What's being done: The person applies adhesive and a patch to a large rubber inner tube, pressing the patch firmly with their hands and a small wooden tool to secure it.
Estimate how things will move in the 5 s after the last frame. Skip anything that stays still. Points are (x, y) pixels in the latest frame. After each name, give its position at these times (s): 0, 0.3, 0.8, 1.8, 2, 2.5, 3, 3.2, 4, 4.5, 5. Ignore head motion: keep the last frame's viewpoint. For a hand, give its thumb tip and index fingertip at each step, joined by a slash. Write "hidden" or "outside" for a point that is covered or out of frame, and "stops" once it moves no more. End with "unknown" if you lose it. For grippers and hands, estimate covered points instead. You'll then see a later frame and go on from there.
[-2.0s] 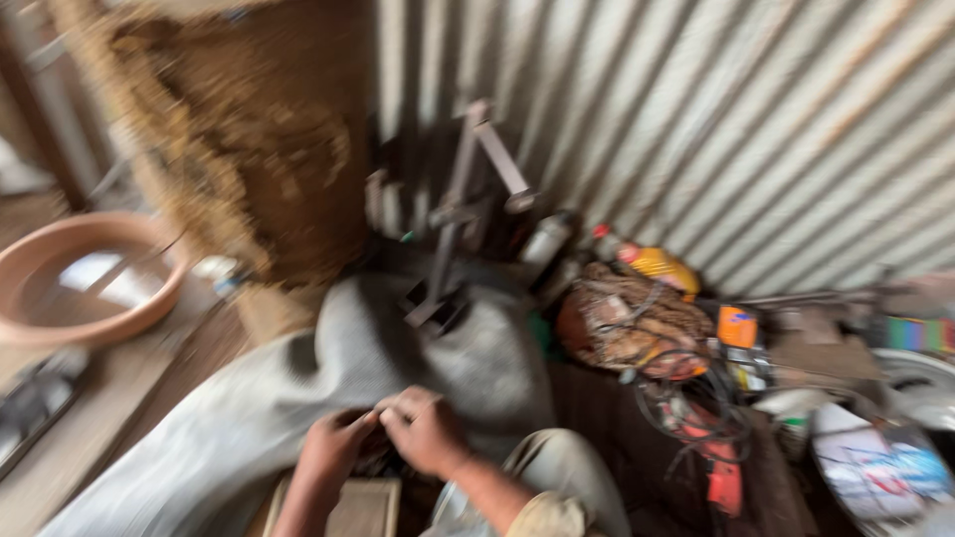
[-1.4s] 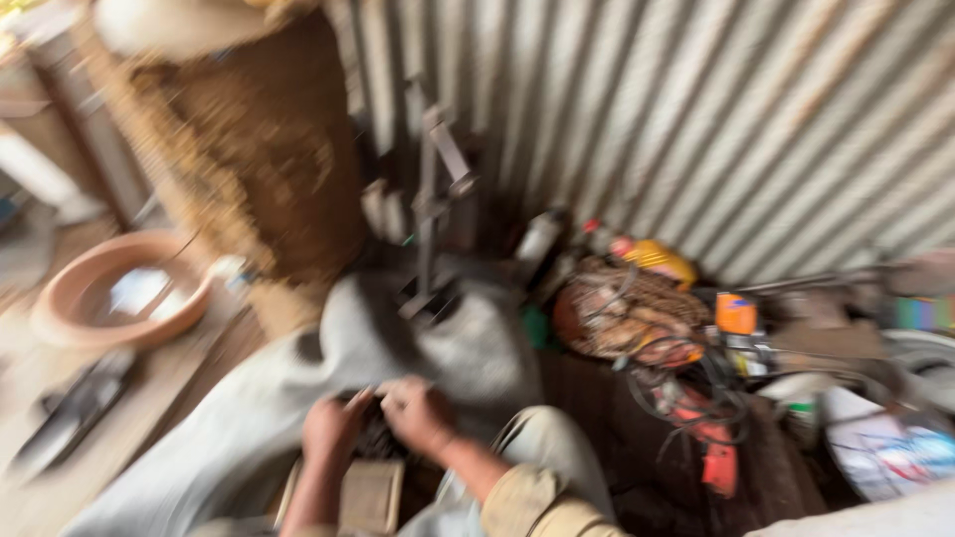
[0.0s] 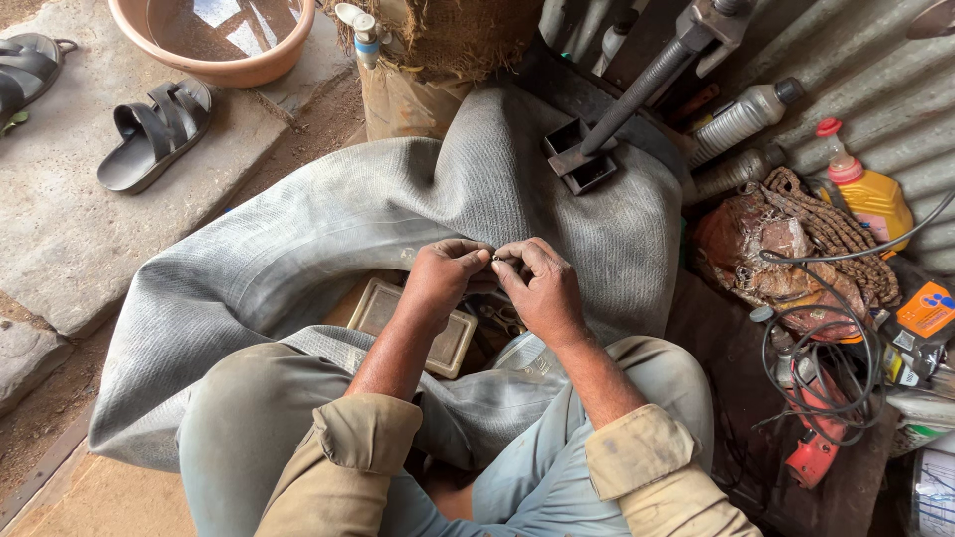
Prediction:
left hand: (484, 248)/(491, 252) (485, 248)/(491, 253) (484, 248)/(490, 252) (485, 250)/(492, 253) (484, 251)/(491, 254) (484, 251)/(491, 253) (485, 250)/(489, 252) (485, 250)/(491, 252) (484, 249)/(490, 251) (473, 227)/(489, 252) (456, 212)/(487, 255)

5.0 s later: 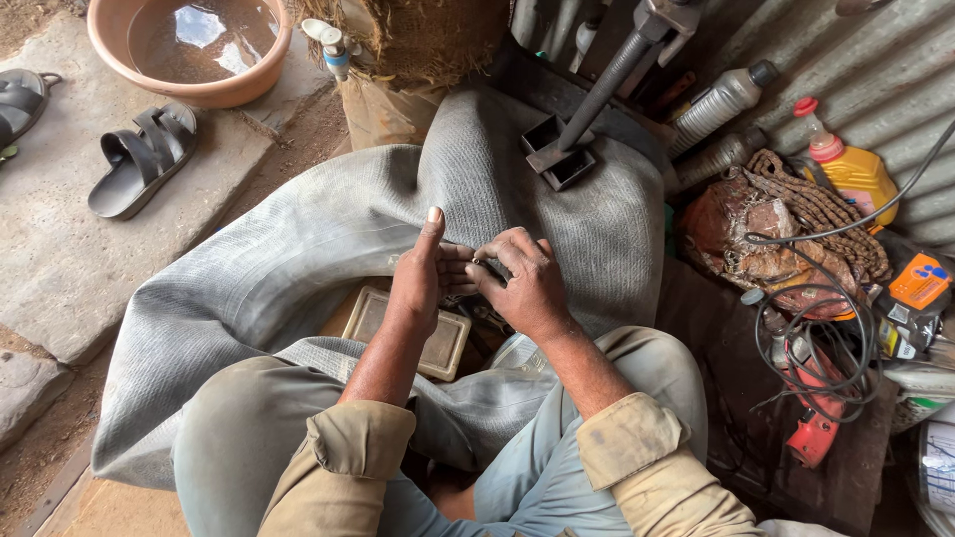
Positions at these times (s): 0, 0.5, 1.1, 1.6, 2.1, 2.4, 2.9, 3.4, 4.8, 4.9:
left hand: (430, 214)/(468, 255) (422, 214)/(467, 255) (421, 215)/(468, 256) (422, 215)/(467, 256) (423, 215)/(470, 256) (424, 214)/(470, 255) (424, 215)/(470, 254) (423, 216)/(469, 256) (446, 250)/(439, 264) (440, 247)/(434, 264)
right hand: (472, 270)/(481, 261) (471, 271)/(476, 258) (470, 270)/(478, 259) (472, 271)/(473, 257) (473, 270)/(478, 259) (471, 272)/(480, 260) (472, 271)/(479, 260) (469, 272)/(479, 263) (428, 369)/(430, 349) (412, 390)/(413, 376)

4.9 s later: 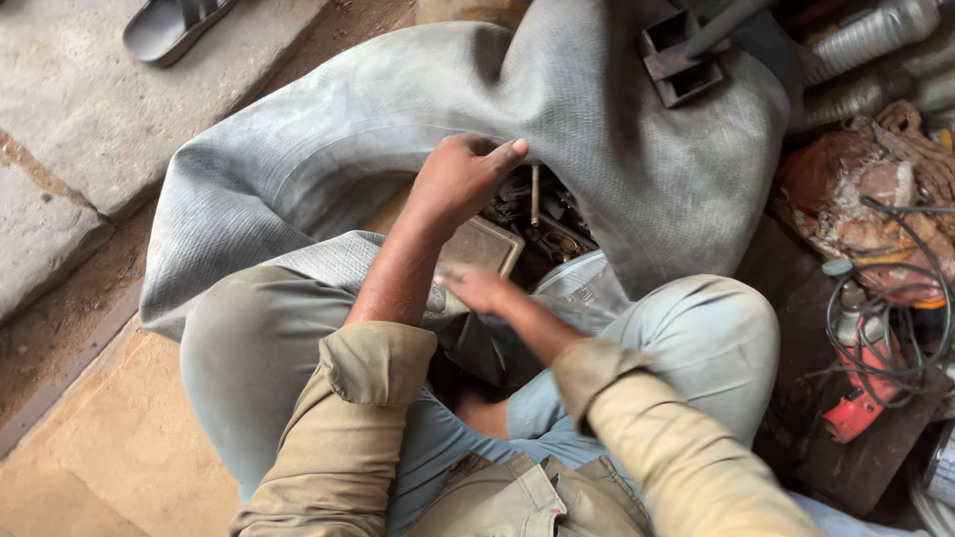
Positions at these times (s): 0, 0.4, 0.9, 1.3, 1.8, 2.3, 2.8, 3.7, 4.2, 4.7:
rectangular beige tin box with lid: (475, 254) (475, 254) (450, 222) (458, 219) (470, 209) stops
left hand: (523, 145)/(505, 165) (494, 118)/(476, 133) (472, 60)/(465, 78) (453, 51)/(461, 76) (455, 47)/(461, 56) (454, 39)/(457, 48) (454, 36)/(458, 40) (439, 38)/(446, 42) stops
right hand: (441, 298)/(442, 283) (434, 316)/(431, 294) (485, 242)/(480, 223) (507, 223)/(505, 207) (458, 229)/(458, 217) (448, 227)/(450, 215) (441, 231)/(442, 218) (447, 236)/(447, 221) (448, 240)/(449, 224) (450, 244)/(452, 227)

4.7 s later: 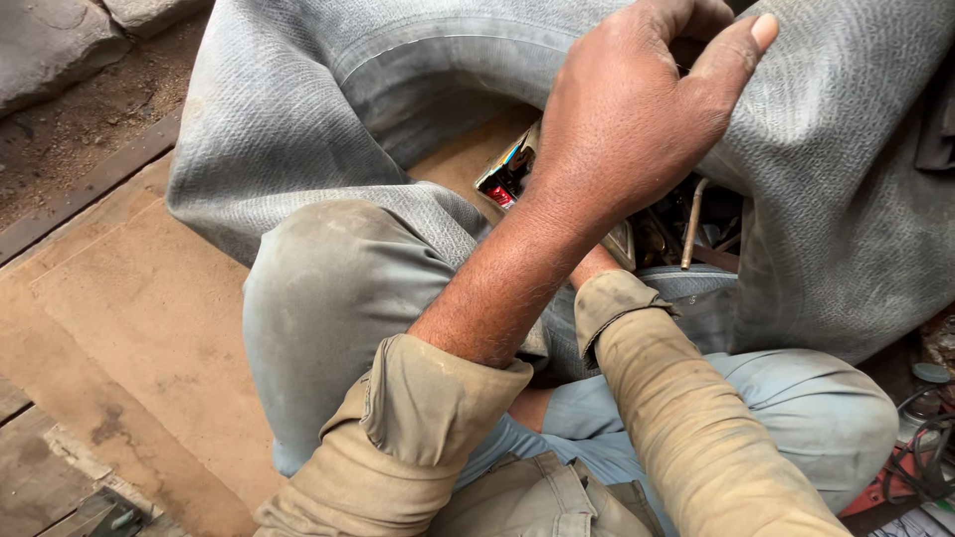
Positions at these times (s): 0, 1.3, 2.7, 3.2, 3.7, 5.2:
left hand: (768, 21)/(728, 20) (787, 23)/(751, 12) (745, 185)/(732, 221) (739, 200)/(732, 226) (741, 205)/(732, 230) (769, 138)/(724, 229)
right hand: (506, 206)/(511, 184) (560, 216)/(556, 199) (803, 266)/(825, 251) (778, 254)/(796, 236) (778, 257)/(801, 240) (773, 243)/(791, 223)

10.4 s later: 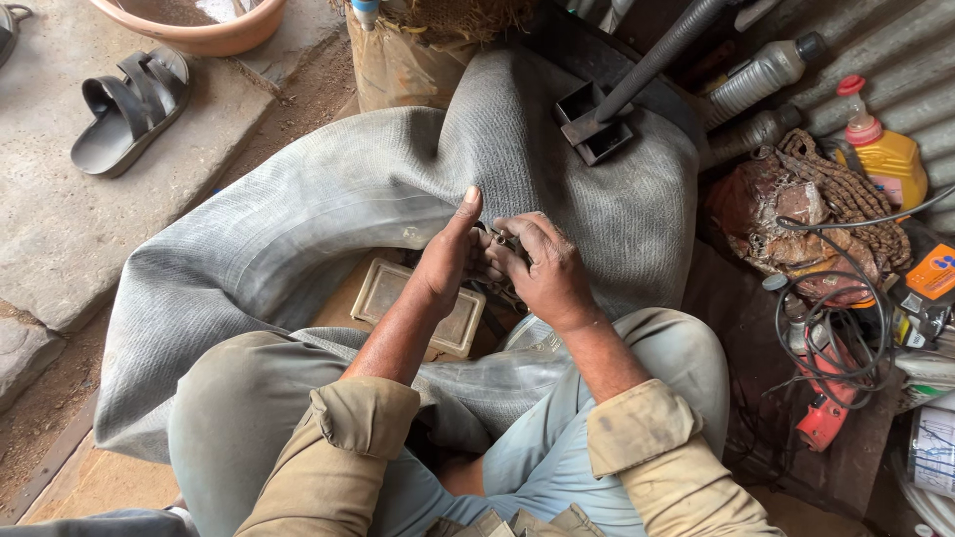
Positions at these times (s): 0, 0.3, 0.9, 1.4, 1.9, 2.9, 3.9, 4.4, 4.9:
left hand: (467, 193)/(495, 248) (466, 193)/(494, 248) (466, 192)/(493, 249) (484, 200)/(496, 259) (493, 205)/(495, 271) (489, 201)/(496, 266) (493, 203)/(489, 269) (492, 201)/(494, 267) (490, 201)/(496, 266)
right hand: (494, 245)/(500, 234) (494, 240)/(503, 236) (486, 241)/(504, 235) (492, 251)/(513, 254) (493, 251)/(510, 268) (486, 258)/(515, 261) stops

